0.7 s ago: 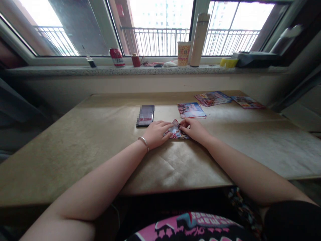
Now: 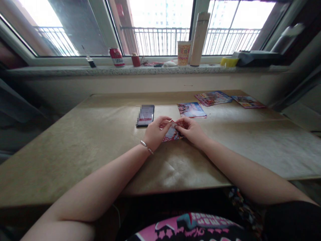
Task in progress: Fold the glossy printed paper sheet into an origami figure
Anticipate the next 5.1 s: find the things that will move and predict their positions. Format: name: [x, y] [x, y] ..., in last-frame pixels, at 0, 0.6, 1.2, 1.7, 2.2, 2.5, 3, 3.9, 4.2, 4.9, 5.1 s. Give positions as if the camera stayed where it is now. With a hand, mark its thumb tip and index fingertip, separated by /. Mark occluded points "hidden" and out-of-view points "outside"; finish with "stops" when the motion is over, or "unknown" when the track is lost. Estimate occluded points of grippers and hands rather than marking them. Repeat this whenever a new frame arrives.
glossy printed origami paper sheet: [173, 133] [173, 133] [174, 132] [172, 130] [174, 131] [174, 131] [172, 134] [172, 135] [173, 136] [178, 132] [179, 129]
left hand: [171, 124]/[170, 120] [172, 125]/[172, 123] [173, 127]/[172, 128] [169, 123]/[168, 125] [168, 128]/[170, 124] [168, 129]/[171, 124] [169, 125]/[169, 124] [171, 124]/[171, 124] [172, 125]/[171, 126] [173, 131]/[173, 132] [174, 133]/[176, 132]

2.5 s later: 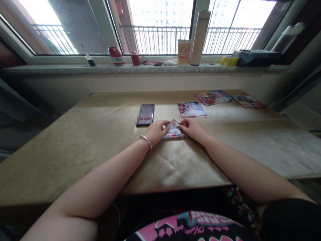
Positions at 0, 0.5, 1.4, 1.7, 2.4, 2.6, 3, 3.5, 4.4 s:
left hand: [168, 128]/[171, 123] [169, 124]/[169, 123] [171, 123]/[170, 124] [171, 124]/[171, 125] [173, 131]/[173, 131] [174, 132]/[176, 131] [173, 134]/[176, 131] [172, 137]/[177, 133] [171, 139]/[176, 133]
right hand: [179, 127]/[180, 127] [177, 129]/[177, 129] [175, 125]/[174, 125] [172, 124]/[174, 125] [174, 123]/[176, 124] [175, 122]/[176, 122] [175, 120]/[177, 121] [175, 120]/[177, 120] [176, 128]/[176, 122]

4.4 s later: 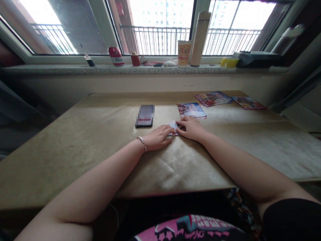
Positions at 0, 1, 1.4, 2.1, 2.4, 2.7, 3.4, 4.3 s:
left hand: [171, 141]/[176, 135] [170, 140]/[175, 136] [170, 140]/[176, 136] [170, 140]/[176, 136] [170, 140]/[176, 137] [171, 140]/[176, 136] [172, 137]/[177, 133] [156, 136]/[158, 137]
right hand: [176, 130]/[176, 123] [182, 135]/[185, 128] [188, 136]/[193, 131] [199, 136]/[201, 131] [191, 128]/[191, 128] [183, 135]/[178, 136] [183, 131]/[178, 134] [183, 132]/[180, 134]

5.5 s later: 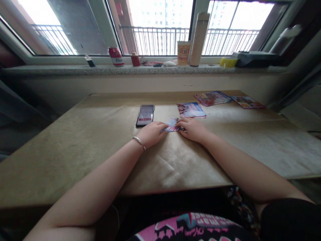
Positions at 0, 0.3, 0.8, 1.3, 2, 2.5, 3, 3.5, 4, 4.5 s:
right hand: [180, 130]/[176, 128] [179, 131]/[178, 130] [176, 129]/[175, 129] [175, 129]/[175, 130] [186, 125]/[184, 126] [194, 124]/[192, 123] [196, 125]/[193, 124] [180, 130]/[180, 128] [175, 131]/[175, 131] [182, 128]/[181, 129]

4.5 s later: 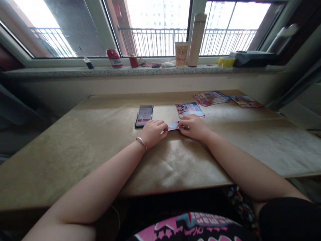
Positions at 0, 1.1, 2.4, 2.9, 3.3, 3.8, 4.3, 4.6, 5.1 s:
glossy printed origami paper sheet: [174, 125] [182, 126] [175, 134] [174, 134] [172, 131] [172, 125] [174, 123] [176, 120] [177, 121]
left hand: [166, 131]/[166, 132] [161, 131]/[161, 132] [168, 137]/[170, 132] [168, 142]/[172, 132] [170, 138]/[170, 129] [166, 134]/[168, 126] [168, 135]/[170, 128] [168, 138]/[172, 129] [169, 139]/[172, 130]
right hand: [181, 129]/[180, 129] [194, 129]/[192, 130] [182, 129]/[179, 128] [177, 138]/[175, 127] [177, 142]/[175, 132] [181, 130]/[182, 129] [183, 126]/[183, 127] [186, 121]/[185, 121] [187, 124]/[184, 124]

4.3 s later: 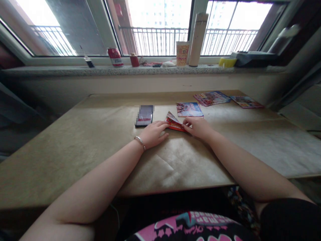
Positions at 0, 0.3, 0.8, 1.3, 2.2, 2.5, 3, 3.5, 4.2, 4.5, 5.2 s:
glossy printed origami paper sheet: [175, 123] [176, 119] [178, 120] [176, 125] [174, 130] [174, 125] [177, 122] stops
left hand: [168, 135]/[170, 127] [169, 138]/[172, 128] [169, 138]/[173, 129] [168, 135]/[170, 124] [170, 141]/[171, 128] [169, 136]/[169, 127] [166, 133]/[169, 118] [170, 138]/[173, 127] [168, 135]/[170, 133] [161, 132]/[159, 135] [160, 131]/[156, 133]
right hand: [183, 126]/[184, 126] [186, 121]/[186, 121] [187, 124]/[184, 124] [186, 128]/[180, 125] [186, 135]/[183, 134] [189, 130]/[186, 131] [190, 123]/[190, 124] [182, 125]/[183, 123] [186, 129]/[189, 121] [190, 129]/[192, 125] [192, 128]/[193, 126]

